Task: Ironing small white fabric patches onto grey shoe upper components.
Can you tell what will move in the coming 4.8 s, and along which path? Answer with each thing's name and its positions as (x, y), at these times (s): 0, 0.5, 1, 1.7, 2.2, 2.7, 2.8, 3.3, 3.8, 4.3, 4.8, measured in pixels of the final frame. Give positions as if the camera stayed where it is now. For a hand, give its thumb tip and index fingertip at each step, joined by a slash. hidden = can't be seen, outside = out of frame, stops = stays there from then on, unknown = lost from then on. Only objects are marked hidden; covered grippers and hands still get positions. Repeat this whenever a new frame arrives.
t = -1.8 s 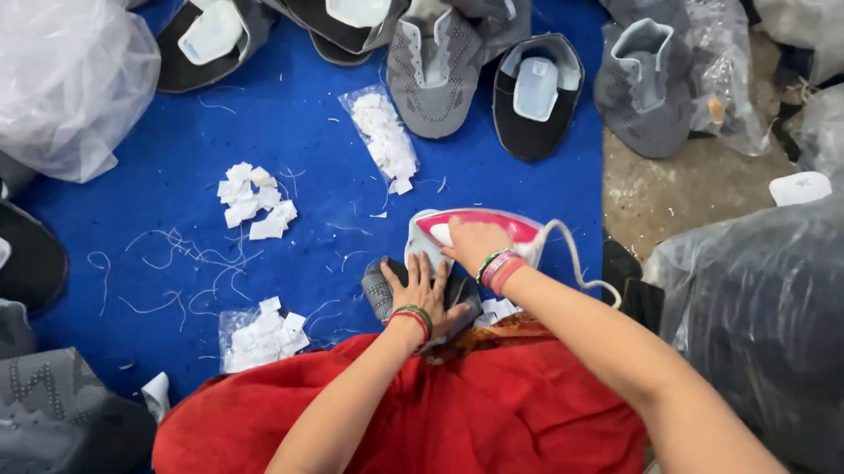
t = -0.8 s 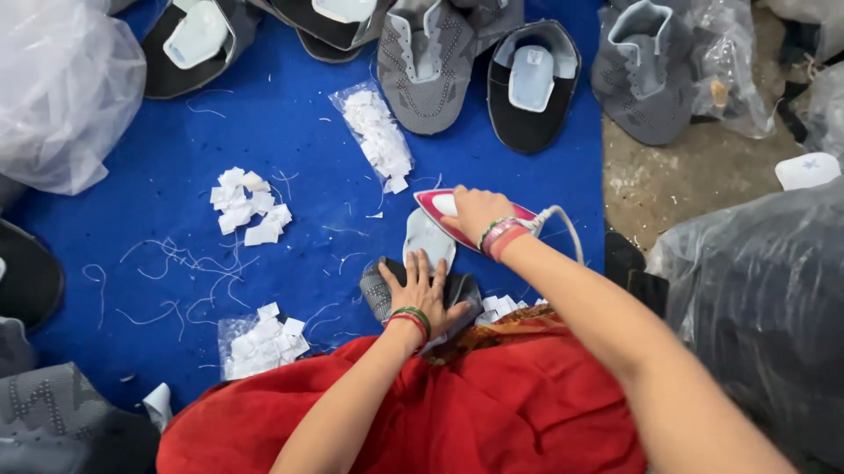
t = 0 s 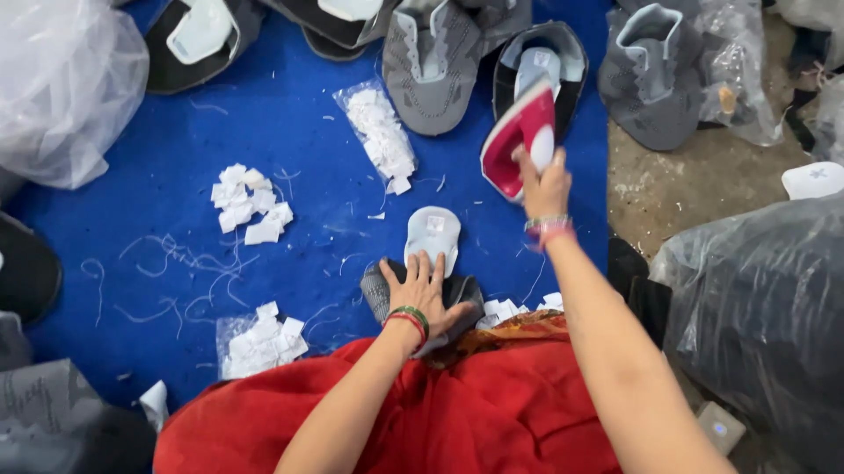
pink and white electric iron: (520, 142) (534, 183) stops
grey shoe upper with pale blue tongue: (425, 284) (425, 286) (424, 280) (446, 250) hidden hidden hidden hidden hidden hidden hidden
grey shoe upper with pale blue tongue: hidden hidden hidden hidden hidden hidden (29, 362) (407, 203) (420, 244) (427, 289) (429, 293)
left hand: (470, 308)/(439, 254) (470, 305)/(436, 255) (467, 315)/(438, 254) (270, 363)/(258, 340) unknown
right hand: (515, 152)/(539, 154) (486, 243)/(492, 232) (434, 222)/(438, 215) (461, 193)/(458, 198) (472, 191)/(457, 191) (450, 305)/(441, 307) (433, 308)/(422, 312) (454, 245)/(437, 214) (493, 227)/(487, 207) (427, 326)/(416, 295) (424, 314)/(411, 302)

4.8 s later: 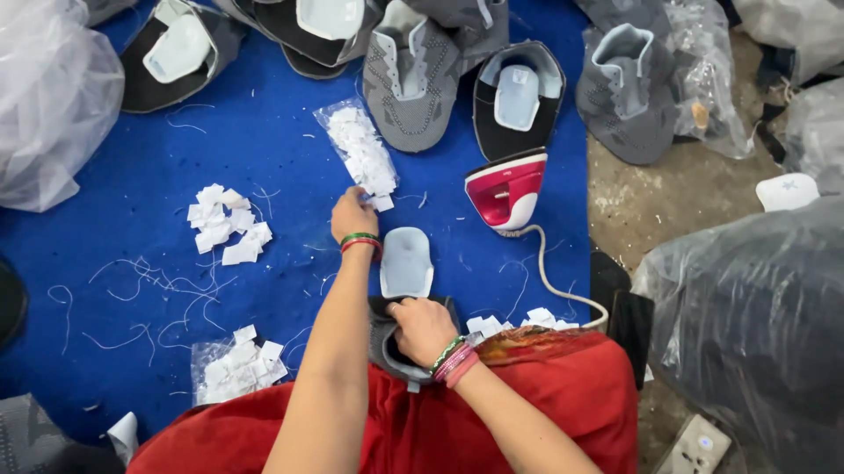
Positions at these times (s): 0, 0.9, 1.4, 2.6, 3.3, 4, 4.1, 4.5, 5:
pink and white electric iron: (508, 192) (508, 192) (508, 192) (508, 192) (508, 192) (447, 249) (457, 257) (457, 253) (446, 261)
left hand: (366, 203)/(363, 193) (406, 234)/(411, 232) (392, 269)/(414, 242) (388, 277)/(399, 242) (390, 274)/(399, 240) (392, 276)/(400, 241) (392, 275)/(400, 240) (395, 285)/(389, 255) (450, 333)/(413, 284)
right hand: (405, 327)/(392, 315) (413, 313)/(417, 244) (414, 315)/(416, 251) (416, 318)/(410, 240) (440, 259)/(459, 235) (427, 242)/(460, 211) (421, 258)/(445, 221) (424, 256)/(443, 225) (417, 264)/(433, 238)

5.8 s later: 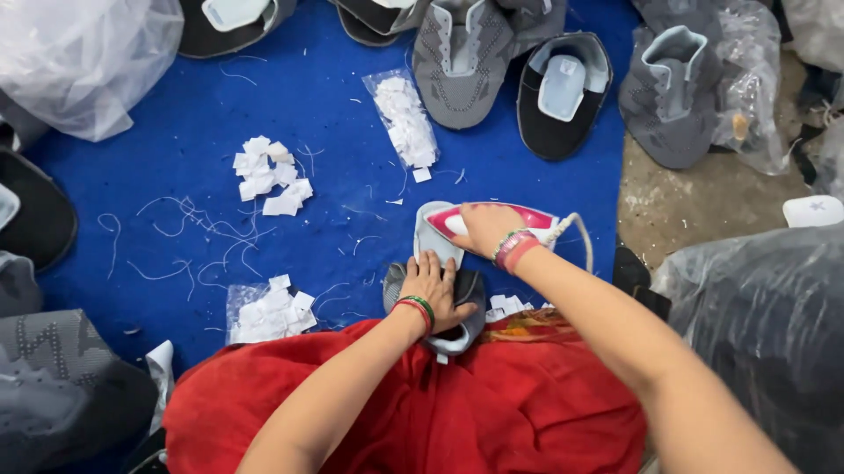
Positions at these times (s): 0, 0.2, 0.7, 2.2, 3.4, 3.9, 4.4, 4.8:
pink and white electric iron: (491, 229) (530, 226) (489, 217) (570, 186) stops
grey shoe upper with pale blue tongue: hidden hidden hidden hidden hidden hidden (219, 255) (468, 194)
right hand: (453, 238)/(469, 217) (476, 248)/(487, 225) (447, 223)/(465, 201) (443, 226)/(447, 214) (520, 114)/(508, 114) (457, 301)/(447, 291) (404, 320)/(383, 304) (551, 209)/(495, 176)

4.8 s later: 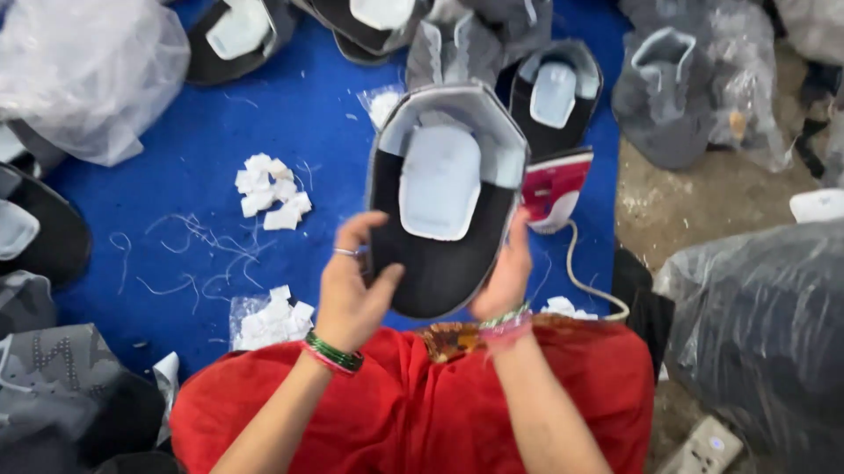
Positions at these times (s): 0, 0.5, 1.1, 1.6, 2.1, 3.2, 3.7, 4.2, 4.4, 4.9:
grey shoe upper with pale blue tongue: (443, 200) (451, 232) (435, 277) (422, 269) (429, 272) (425, 275) (428, 282) stops
grey shoe upper with pale blue tongue: hidden (153, 379) (153, 379) (153, 379) (189, 315) (217, 308) stops
left hand: (386, 263)/(364, 215) (441, 232)/(417, 198) (417, 230)/(404, 206) (186, 260)/(183, 237) (287, 291)/(284, 281) (428, 205)/(435, 200) (432, 206)/(436, 207) (417, 245)/(428, 219) (414, 250)/(426, 221) (415, 252)/(428, 219)
right hand: (524, 210)/(471, 180) (511, 214)/(468, 215) (447, 295)/(438, 265) (419, 293)/(408, 272) (425, 288)/(417, 273) (415, 286)/(432, 245) (424, 270)/(444, 216) (431, 270)/(439, 221) stops

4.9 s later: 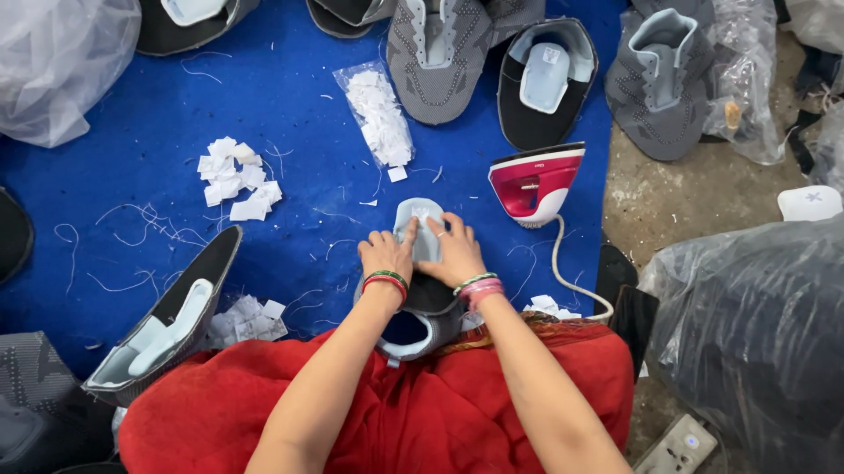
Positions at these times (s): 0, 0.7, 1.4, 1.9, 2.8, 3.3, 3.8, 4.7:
pink and white electric iron: (535, 186) (485, 170) (472, 215) (471, 236) (472, 237) (522, 134) (534, 192) (534, 192)
left hand: (400, 251)/(414, 217) (401, 252)/(416, 214) (418, 278)/(421, 245) (459, 313)/(426, 250) (458, 321)/(426, 250) (459, 319)/(427, 250) (459, 319)/(427, 250) (418, 276)/(424, 258)
right hand: (420, 267)/(431, 219) (479, 186)/(501, 171) (435, 218)/(461, 196) (442, 240)/(461, 213) (444, 236)/(465, 208) (524, 136)/(545, 143) (511, 223)/(537, 210) (464, 210)/(468, 205)

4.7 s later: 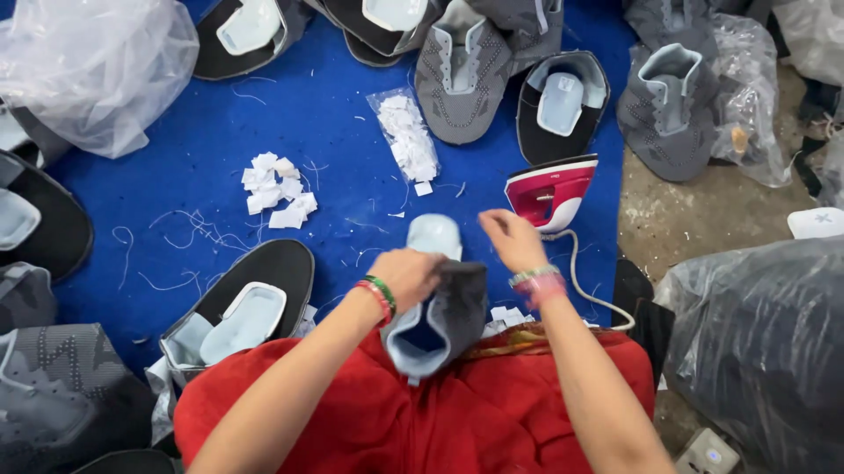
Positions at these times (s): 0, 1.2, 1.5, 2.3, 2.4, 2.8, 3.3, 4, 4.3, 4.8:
grey shoe upper with pale blue tongue: (240, 313) (181, 269) (344, 250) (451, 244) (445, 253) (425, 288) (426, 281) (433, 290) (424, 292) (432, 296)
small white fabric patch: hidden hidden hidden hidden hidden hidden hidden (274, 194) (369, 212) (403, 222)
left hand: (440, 280)/(444, 264) (73, 280)/(64, 234) (338, 189)/(355, 152) (434, 264)/(428, 247) (427, 250)/(404, 263) (397, 242)/(394, 245) (303, 213)/(296, 202) (276, 199)/(272, 193) (361, 206)/(364, 201) (430, 228)/(429, 225)
right hand: (482, 219)/(485, 215) (506, 189)/(477, 157) (432, 255)/(417, 239) (503, 216)/(462, 216) (505, 224)/(516, 197) (419, 322)/(416, 289) (421, 310)/(407, 284) (424, 313)/(411, 289) (433, 295)/(433, 266) (432, 302)/(447, 235)

